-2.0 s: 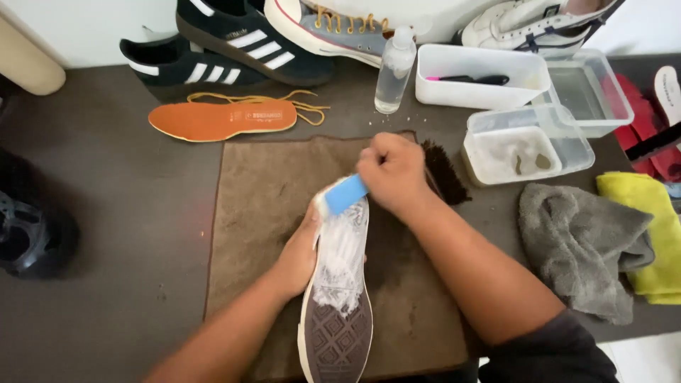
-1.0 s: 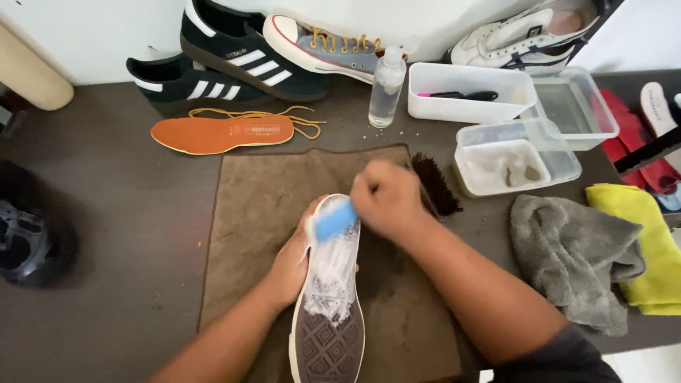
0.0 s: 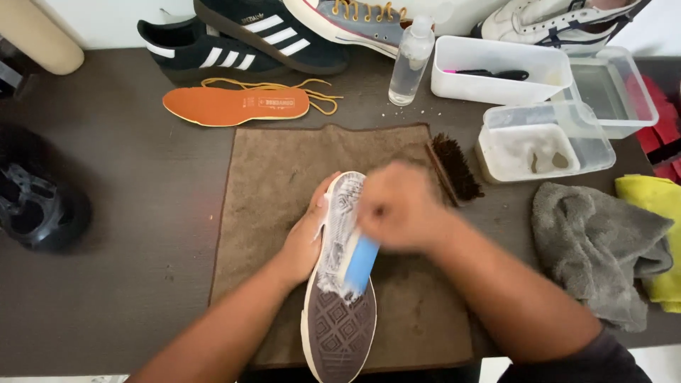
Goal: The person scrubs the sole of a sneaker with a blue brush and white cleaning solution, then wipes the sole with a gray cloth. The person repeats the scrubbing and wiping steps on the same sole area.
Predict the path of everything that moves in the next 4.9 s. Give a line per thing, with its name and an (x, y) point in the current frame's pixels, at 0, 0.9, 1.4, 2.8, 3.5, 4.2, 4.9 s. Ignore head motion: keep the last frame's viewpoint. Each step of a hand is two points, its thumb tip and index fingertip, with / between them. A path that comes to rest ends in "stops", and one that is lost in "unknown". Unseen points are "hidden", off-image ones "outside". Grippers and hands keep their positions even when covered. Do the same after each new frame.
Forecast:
blue and red scrub brush with white bristles: (365, 251) (384, 206) (361, 263) (378, 199) (380, 187) (361, 195) (360, 234)
right hand: (357, 208)/(376, 222) (379, 164)/(402, 178) (343, 215)/(369, 229) (369, 159)/(389, 172) (372, 150)/(388, 157) (346, 157)/(366, 162) (350, 186)/(370, 203)

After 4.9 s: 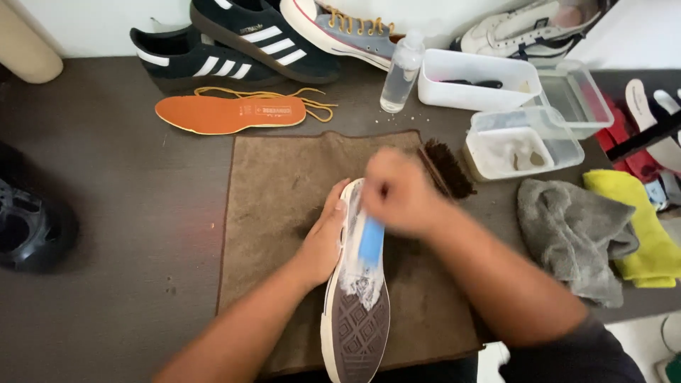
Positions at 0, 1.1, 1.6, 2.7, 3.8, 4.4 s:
blue and red scrub brush with white bristles: (373, 230) (374, 281) (383, 194) (374, 211) (370, 271) (366, 235)
right hand: (361, 185)/(382, 199) (349, 238)/(374, 248) (376, 154)/(394, 164) (363, 169)/(382, 184) (352, 224)/(368, 237) (351, 188)/(369, 203)

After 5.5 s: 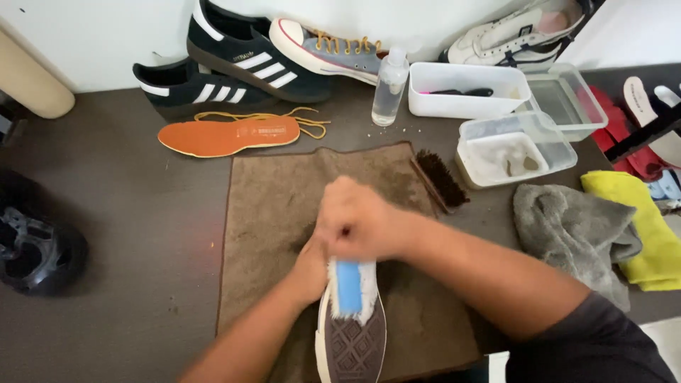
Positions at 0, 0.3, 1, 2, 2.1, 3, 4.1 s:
sneaker with brown patterned sole: (351, 300) (351, 292) (350, 291) (349, 287) (346, 287) (347, 282) (341, 273)
blue and red scrub brush with white bristles: (348, 272) (353, 251) (366, 296) (414, 187) (417, 179) (392, 172) (394, 175)
left hand: (322, 212)/(328, 195) (328, 213)/(335, 194) (326, 214)/(336, 193) (318, 212)/(328, 190) (322, 211)/(333, 184) (322, 211)/(328, 186) (324, 206)/(352, 212)
right hand: (312, 241)/(337, 247) (329, 211)/(349, 221) (343, 255)/(369, 265) (416, 148)/(421, 173) (418, 149)/(428, 181) (397, 208)/(398, 198) (539, 236)/(553, 225)

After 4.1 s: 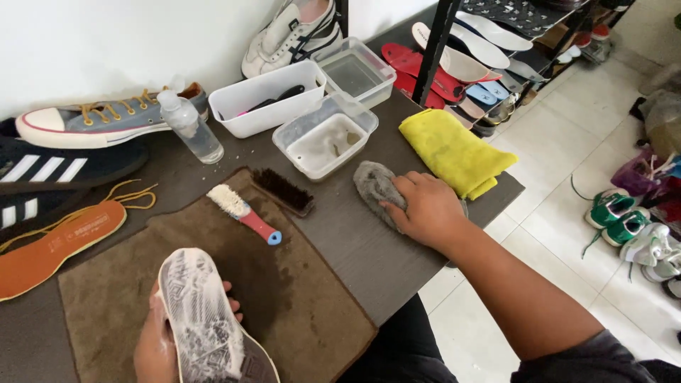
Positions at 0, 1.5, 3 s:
sneaker with brown patterned sole: (213, 346) (242, 344) (228, 352)
gray cloth: (402, 200) (104, 314) outside
left hand: (152, 295)/(206, 275) (179, 305)/(196, 280) (153, 307)/(158, 275)
right hand: (385, 205)/(393, 189) (132, 263)/(163, 263) outside

